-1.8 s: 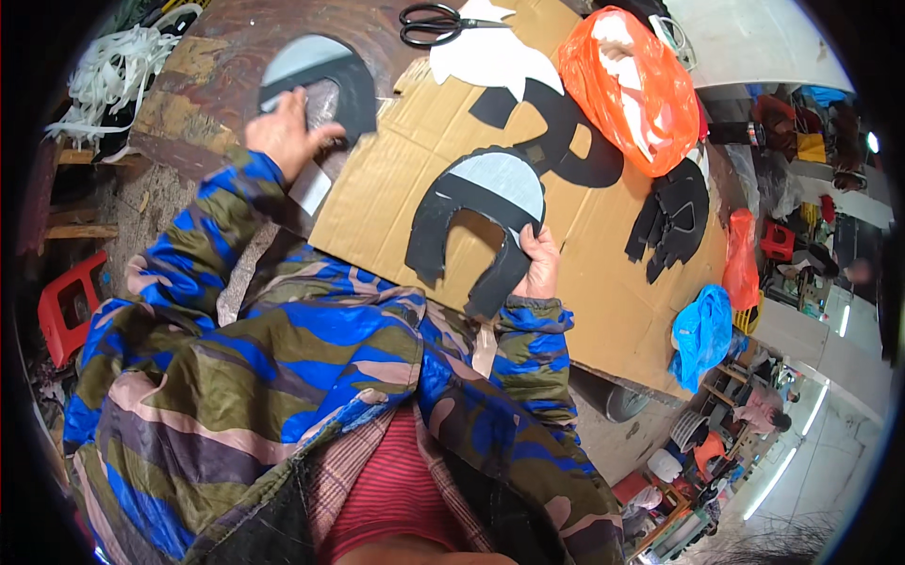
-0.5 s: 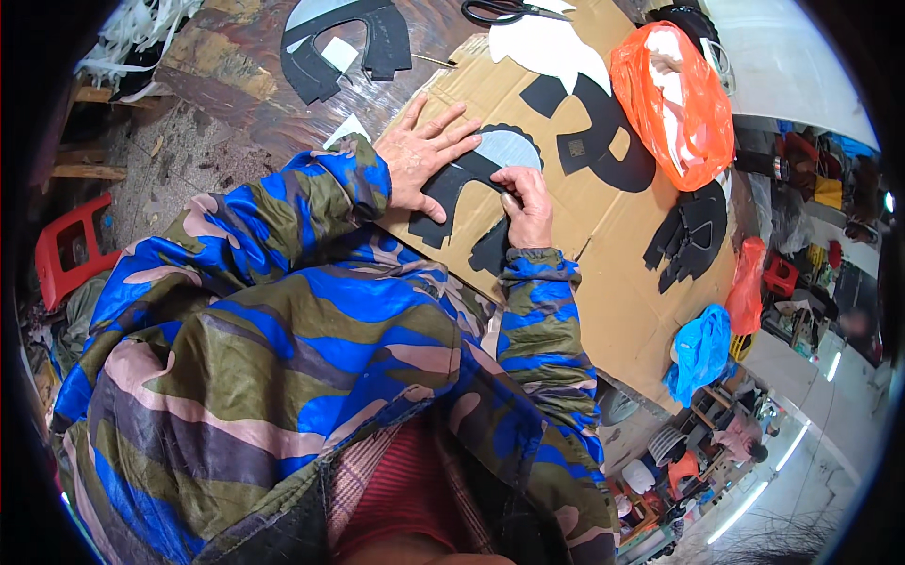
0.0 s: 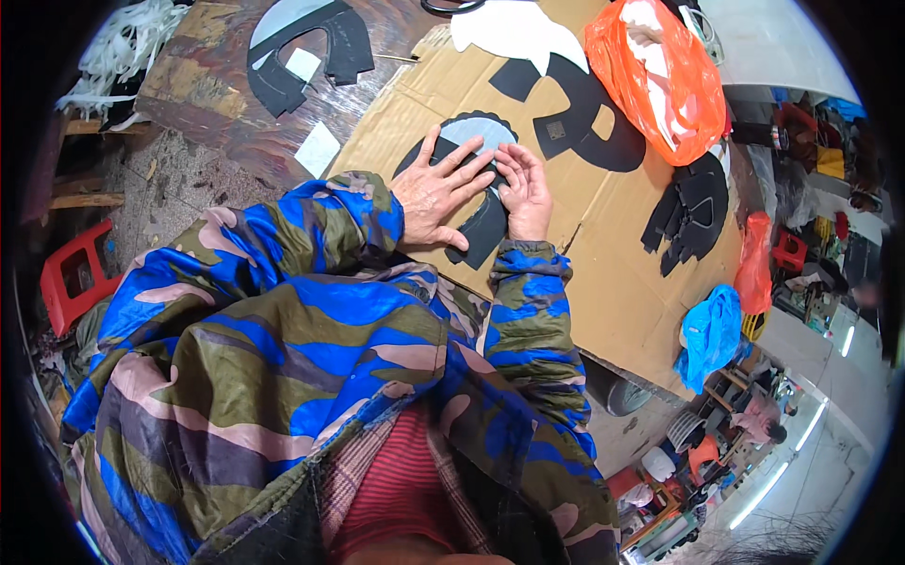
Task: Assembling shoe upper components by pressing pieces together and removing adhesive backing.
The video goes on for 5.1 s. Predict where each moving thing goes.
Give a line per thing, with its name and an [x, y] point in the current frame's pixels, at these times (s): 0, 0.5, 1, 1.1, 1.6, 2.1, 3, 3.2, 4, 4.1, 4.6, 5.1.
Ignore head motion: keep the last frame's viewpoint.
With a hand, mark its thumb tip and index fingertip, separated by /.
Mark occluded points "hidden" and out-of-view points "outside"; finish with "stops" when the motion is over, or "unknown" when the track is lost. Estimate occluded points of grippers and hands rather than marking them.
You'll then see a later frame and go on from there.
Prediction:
black shoe upper with scalloped toe: [472, 158] [468, 161] [484, 162] [488, 161] [474, 143] [451, 151] [457, 152] [456, 153] [453, 155] [450, 158] [451, 156] hidden
black-handled scissors: [461, 4] [461, 4] [461, 4] [461, 4] [461, 4] [461, 4] [461, 4] [461, 4] outside outside hidden hidden
left hand: [468, 251]/[487, 169] [444, 259]/[483, 206] [464, 199]/[480, 196] [475, 194]/[487, 187] [484, 192]/[487, 184] [407, 269]/[386, 250] [405, 264]/[420, 255] [471, 110]/[476, 90] outside outside [472, 5]/outside outside
right hand: [500, 191]/[512, 145] [498, 190]/[512, 144] [502, 189]/[512, 146] [500, 189]/[510, 147] [499, 184]/[510, 148] [473, 171]/[482, 139] [466, 171]/[490, 130] unknown

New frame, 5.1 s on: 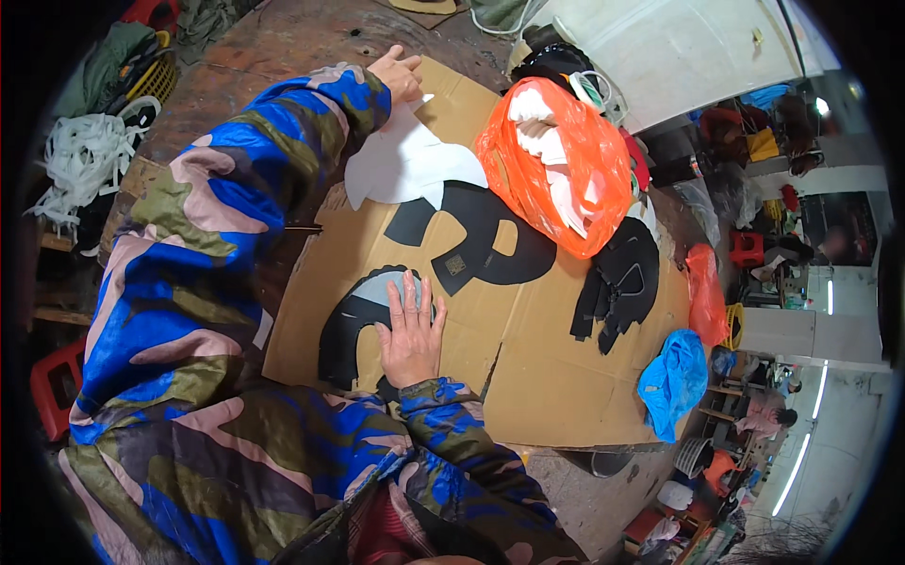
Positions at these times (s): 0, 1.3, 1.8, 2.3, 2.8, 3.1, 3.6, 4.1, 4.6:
stack of white crescent pieces: [404, 160] [458, 310] [395, 310] [433, 335] [440, 319] [465, 349] [446, 169] [416, 157] [416, 157]
single white crescent piece: hidden hidden [386, 356] [453, 377] [447, 363] [449, 385] [455, 365] [400, 371] [407, 292]
left hand: [374, 122]/[397, 105] [393, 391]/[401, 336] [359, 312]/[361, 303] [421, 320]/[417, 305] [421, 318]/[426, 302] [422, 373]/[422, 363] [416, 134]/[407, 155] [383, 364]/[402, 337] [393, 293]/[379, 299]

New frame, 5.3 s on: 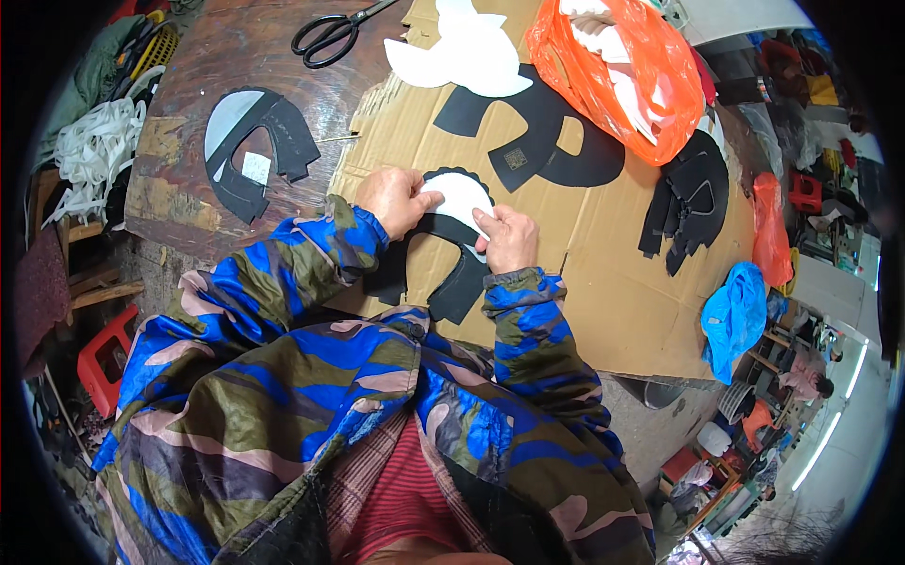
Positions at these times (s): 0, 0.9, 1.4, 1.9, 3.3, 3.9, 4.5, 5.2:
black shoe upper with scalloped toe: [444, 227] [464, 242] [439, 249] [451, 240] [443, 243] [435, 244] [450, 251] [438, 250]
left hand: [441, 196]/[420, 206] [476, 259]/[454, 175] [466, 262]/[435, 177] [470, 263]/[440, 175] [446, 244]/[430, 178] [453, 187]/[429, 172] [439, 234]/[450, 196] [442, 196]/[417, 154]
right hand: [476, 210]/[479, 224] [479, 200]/[494, 224] [451, 214]/[454, 182] [486, 233]/[519, 204] [483, 227]/[496, 199] [471, 235]/[476, 206] [471, 227]/[475, 202] [475, 223]/[479, 199]

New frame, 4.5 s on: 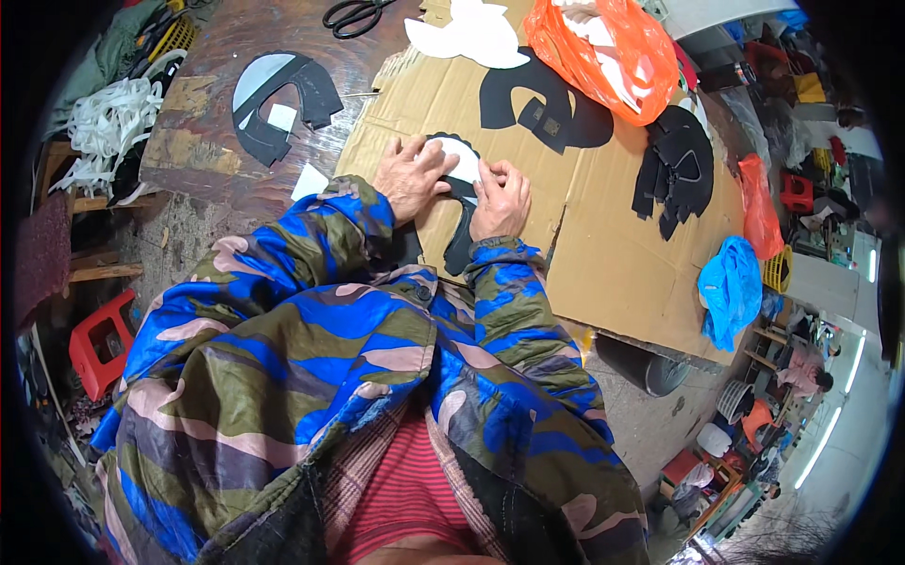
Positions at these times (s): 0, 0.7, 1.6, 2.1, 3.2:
black shoe upper with scalloped toe: [458, 191] [450, 186] [453, 196] [452, 196] [424, 193]
single white crescent piece: [460, 160] [457, 156] [456, 166] [455, 167] [435, 167]
left hand: [445, 191]/[456, 154] [449, 155]/[427, 117] [440, 175]/[440, 141] [440, 176]/[440, 142] [426, 231]/[408, 158]
right hand: [474, 186]/[479, 162] [478, 183]/[482, 159] [462, 148]/[469, 146] [467, 151]/[476, 146] [442, 191]/[461, 148]

